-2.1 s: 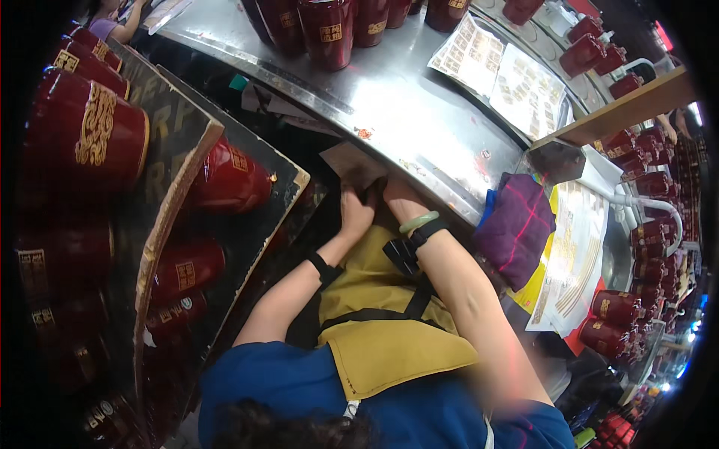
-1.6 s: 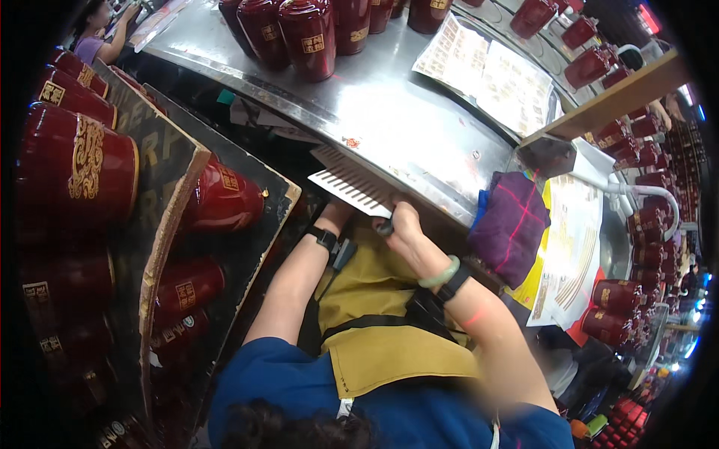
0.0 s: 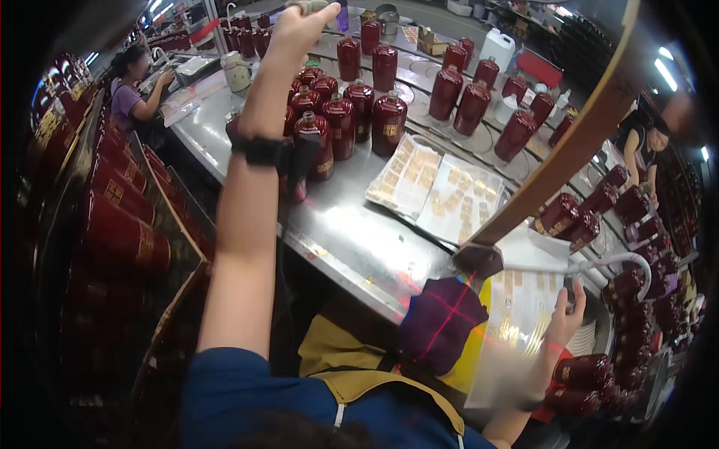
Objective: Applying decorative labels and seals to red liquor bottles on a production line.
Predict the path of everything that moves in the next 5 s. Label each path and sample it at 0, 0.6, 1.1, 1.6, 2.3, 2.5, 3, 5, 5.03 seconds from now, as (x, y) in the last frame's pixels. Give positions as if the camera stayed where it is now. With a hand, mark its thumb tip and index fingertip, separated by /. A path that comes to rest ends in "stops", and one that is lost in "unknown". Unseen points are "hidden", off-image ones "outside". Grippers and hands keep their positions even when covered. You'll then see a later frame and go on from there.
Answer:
red liquor bottle: hidden (283, 79) (274, 81) (284, 24) (450, 348) (456, 333) (461, 300) stops
small dark squeegee: (570, 294) (567, 344) (552, 348) (524, 331) hidden hidden hidden hidden hidden
left hand: (331, 7)/(321, 9) (274, 76)/(277, 64) (273, 74)/(271, 75) outside (477, 287)/(485, 269) (459, 271)/(465, 239) (441, 339)/(455, 282) (434, 336)/(450, 289) (434, 336)/(450, 289)
right hand: (562, 293)/(574, 282) (564, 330)/(577, 327) (548, 337)/(561, 326) (515, 316)/(523, 309) (455, 340)/(460, 309) (472, 307)/(459, 300) (479, 282)/(467, 277) (517, 341)/(514, 332) (508, 344)/(507, 334)

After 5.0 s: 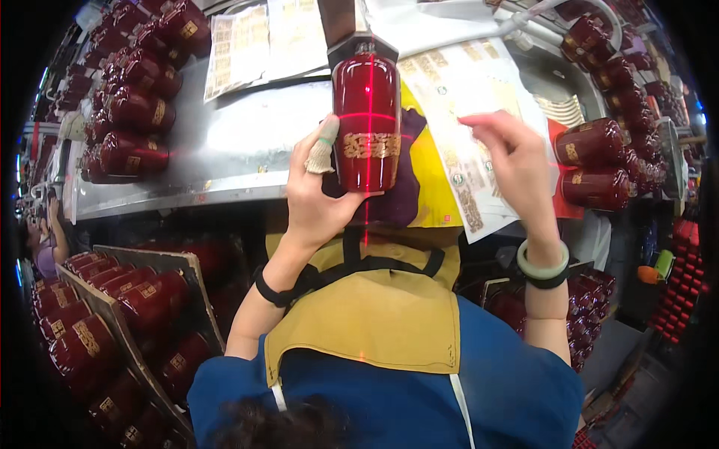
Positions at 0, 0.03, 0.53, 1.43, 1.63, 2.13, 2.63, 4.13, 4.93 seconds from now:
thin gold decal strip: (452, 128) (449, 137) (372, 190) (374, 188) (374, 188) (371, 189) (378, 188) stops
small dark squeegee: hidden hidden (424, 190) (428, 191) (429, 192) (427, 193) (427, 194) (445, 192) (451, 201)
left hand: (369, 183)/(337, 120) (369, 184)/(337, 120) (364, 196)/(333, 127) (356, 183)/(333, 129) (356, 182)/(331, 129) (353, 183)/(330, 132) (362, 195)/(365, 184) (366, 192)/(352, 164) (351, 181)/(333, 130)
right hand: (481, 135)/(469, 125) (470, 145)/(459, 133) (389, 193)/(400, 175) (392, 186)/(404, 188) (392, 187)/(403, 188) (391, 187)/(403, 190) (390, 187)/(402, 190) (407, 189)/(415, 188) (409, 200)/(419, 201)

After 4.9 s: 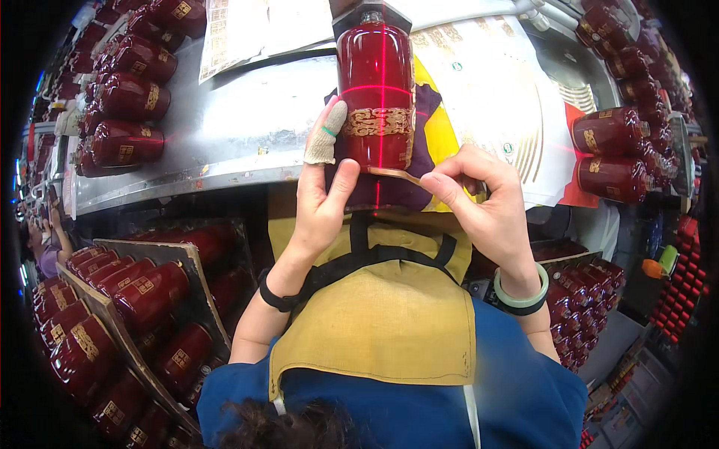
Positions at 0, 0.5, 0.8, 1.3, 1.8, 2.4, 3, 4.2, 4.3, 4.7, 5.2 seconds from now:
small dark squeegee: (472, 186) (467, 183) (471, 182) (471, 178) (465, 177) (470, 175) (466, 173) stops
left hand: (360, 162)/(340, 107) (361, 166)/(340, 106) (362, 164)/(339, 106) (365, 164)/(334, 105) (357, 173)/(362, 161) (354, 164)/(353, 156) (371, 168)/(365, 151) (362, 165)/(350, 146) (363, 164)/(350, 146) (357, 163)/(351, 147) (373, 164)/(367, 147)
right hand: (426, 184)/(436, 184) (422, 177)/(430, 178) (425, 176)/(434, 176) (426, 171)/(434, 172) (422, 168)/(429, 169) (426, 168)/(437, 167) (422, 166)/(431, 166) stops

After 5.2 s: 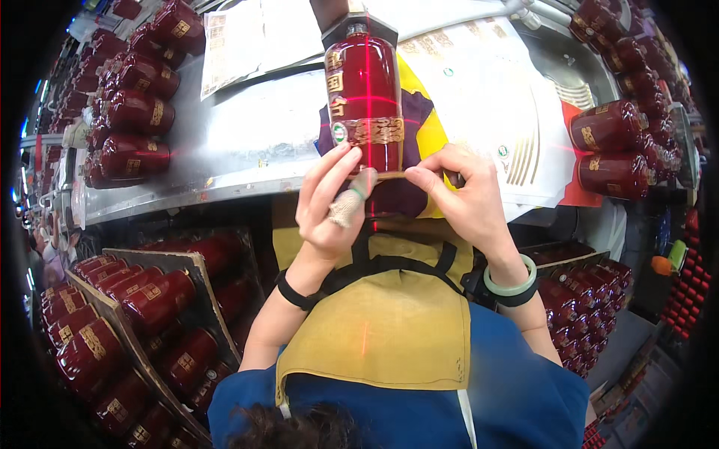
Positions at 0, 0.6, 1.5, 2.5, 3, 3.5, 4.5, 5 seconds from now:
thin gold decal strip: (389, 175) (388, 175) (371, 177) (379, 176) (384, 174) (371, 176) (372, 180) (373, 182)
small dark squeegee: (454, 178) (451, 178) (444, 180) (442, 176) (451, 171) (433, 171) (401, 199) (402, 194)
left hand: (367, 173)/(357, 157) (367, 175)/(360, 156) (349, 171)/(338, 156) (359, 177)/(351, 161) (358, 171)/(353, 158) (350, 174)/(346, 159) (366, 168)/(369, 133) (362, 164)/(365, 131)
right hand: (410, 173)/(421, 174) (408, 172)/(420, 174) (398, 178)/(411, 177) (399, 175)/(412, 174) (411, 163)/(424, 167) (385, 173)/(402, 170) (394, 174)/(396, 166) (405, 167)/(410, 164)

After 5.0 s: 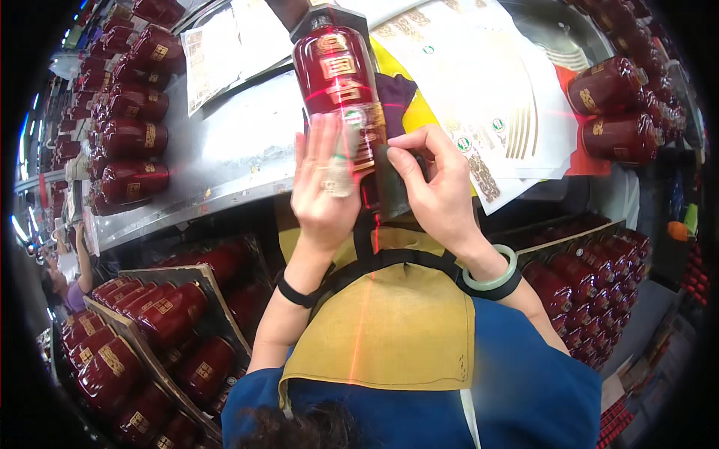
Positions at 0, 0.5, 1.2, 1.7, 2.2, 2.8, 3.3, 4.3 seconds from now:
red liquor bottle: (340, 95) (337, 97) (344, 97) (385, 154) (576, 117) (596, 119) (598, 116) (605, 113)
thin gold decal strip: (362, 173) (353, 169) (359, 168) (388, 248) hidden hidden hidden hidden
small dark squeegee: (393, 182) (396, 179) (418, 162) (516, 116) hidden hidden (642, 116) (510, 65)
left hand: (349, 156)/(345, 123) (335, 167)/(317, 131) (352, 178)/(302, 123) (397, 142)/(402, 101) (525, 179)/(513, 57) (347, 102)/(343, 70) (95, 165)/(86, 174) (84, 192)/(85, 193)
right hand: (393, 153)/(397, 150) (396, 150)/(400, 147) (419, 142)/(419, 137) (472, 96)/(477, 81) (608, 112)/(614, 114) (629, 109)/(631, 113) (625, 82)/(630, 89) (492, 49)/(502, 56)

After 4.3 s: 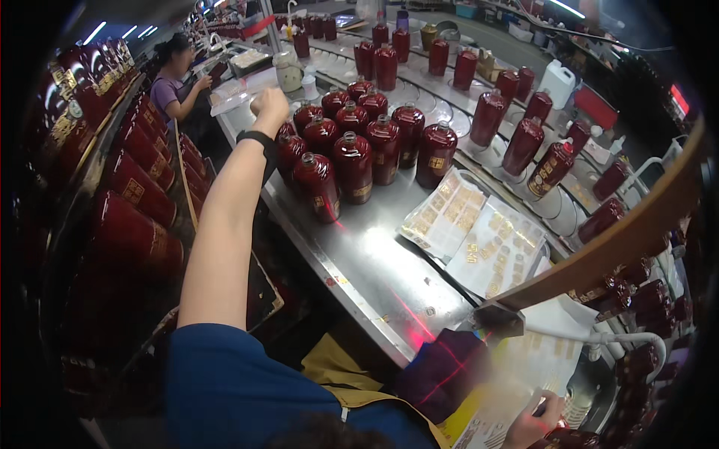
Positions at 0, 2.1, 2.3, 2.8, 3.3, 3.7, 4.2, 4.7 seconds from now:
red liquor bottle: (282, 131) (473, 357) stops
thin gold decal strip: hidden hidden (542, 389) (566, 380) (582, 375) (470, 406) (441, 395) (438, 393)
left hand: (277, 101)/(276, 100) (437, 387)/(476, 344) (436, 380)/(469, 341) (434, 379)/(466, 341) (439, 389)/(461, 339) (435, 387)/(464, 342) (436, 387)/(451, 345) (434, 384)/(448, 344)
right hand: (544, 394)/(543, 400) (481, 358)/(480, 347) (545, 377)/(549, 375) (564, 379)/(566, 381) (579, 381)/(575, 380) (474, 409)/(484, 406) (451, 403)/(459, 402) (449, 399)/(452, 404)

